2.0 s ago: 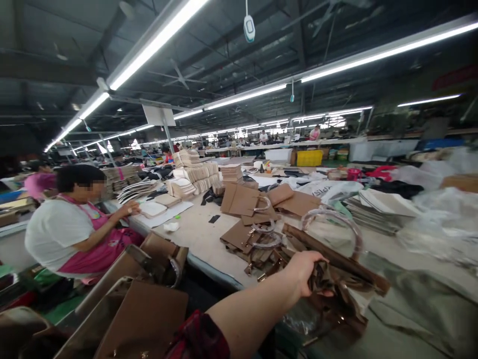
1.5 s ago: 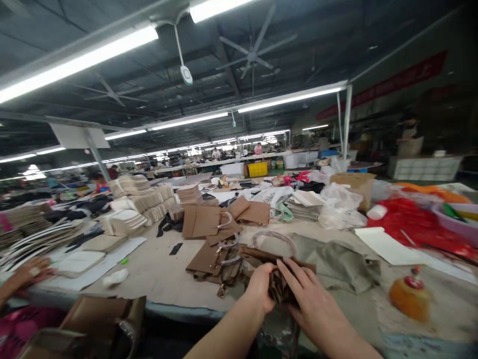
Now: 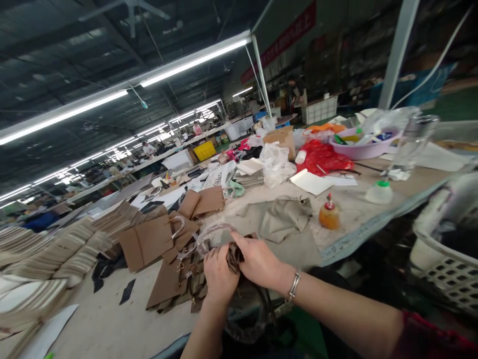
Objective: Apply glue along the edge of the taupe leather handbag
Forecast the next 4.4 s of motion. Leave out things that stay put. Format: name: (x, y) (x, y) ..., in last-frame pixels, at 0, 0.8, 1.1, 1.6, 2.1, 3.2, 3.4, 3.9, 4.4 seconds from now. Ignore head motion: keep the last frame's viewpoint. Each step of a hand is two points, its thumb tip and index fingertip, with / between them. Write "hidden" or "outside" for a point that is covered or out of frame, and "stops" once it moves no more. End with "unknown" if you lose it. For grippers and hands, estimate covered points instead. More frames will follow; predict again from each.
taupe leather handbag: (239, 279) (225, 267) (221, 267) (223, 272) (228, 275) (232, 275) stops
amber glue bottle with red nozzle: (329, 215) (329, 215) (330, 213) (289, 231) (276, 231) (273, 236) (271, 234) stops
left hand: (229, 255)/(232, 244) (207, 245)/(204, 240) (201, 240)/(195, 237) (213, 237)/(209, 233) (222, 237)/(220, 233) (227, 236)/(225, 232) stops
right hand: (244, 257)/(229, 233) (329, 224)/(348, 205) (321, 217)/(338, 204) (303, 232)/(288, 220) (291, 231)/(276, 228) (287, 237)/(272, 234) (286, 235)/(271, 232) (286, 235)/(271, 231) (286, 233)/(270, 228)

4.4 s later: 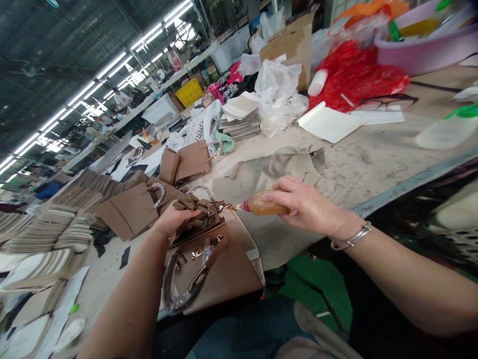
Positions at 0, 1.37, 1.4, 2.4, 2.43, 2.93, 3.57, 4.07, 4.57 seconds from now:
amber glue bottle with red nozzle: (264, 204) (275, 224) (276, 224) (277, 225) (275, 221) (279, 230) (281, 222) (275, 223) (276, 240)
right hand: (285, 207)/(261, 203) (288, 220)/(273, 221) (288, 221)/(273, 222) (287, 221)/(272, 222) (286, 218)/(272, 219) (290, 227)/(276, 227) (297, 220)/(276, 219) (290, 222)/(270, 220) (290, 234)/(277, 238)

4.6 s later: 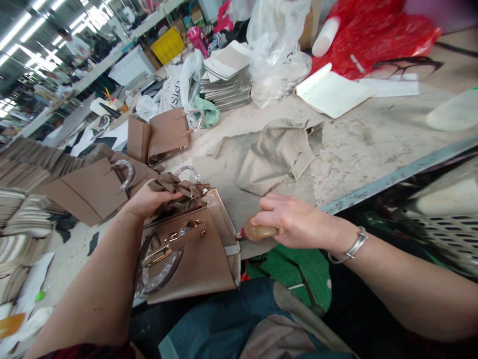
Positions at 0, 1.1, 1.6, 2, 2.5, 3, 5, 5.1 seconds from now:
taupe leather handbag: (191, 249) (189, 245) (189, 244) (191, 241) (191, 242) (191, 242) hidden (194, 219)
amber glue bottle with red nozzle: (259, 230) (260, 232) (264, 222) (259, 205) (262, 214) (262, 221) (341, 141) (347, 145)
right hand: (275, 224)/(260, 228) (271, 225)/(260, 229) (276, 221)/(259, 219) (269, 205)/(253, 199) (272, 214)/(258, 213) (271, 220)/(258, 215) (329, 153)/(351, 150) (330, 158)/(355, 154)

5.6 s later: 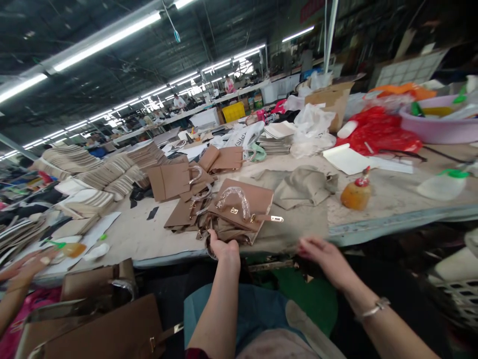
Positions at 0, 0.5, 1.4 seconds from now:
taupe leather handbag: (240, 211) (246, 214) (244, 226)
left hand: (209, 228)/(215, 221) (218, 237)/(226, 229) (214, 263)/(222, 273)
right hand: (302, 238)/(301, 243) (239, 244)/(236, 255) (252, 250)/(255, 247)

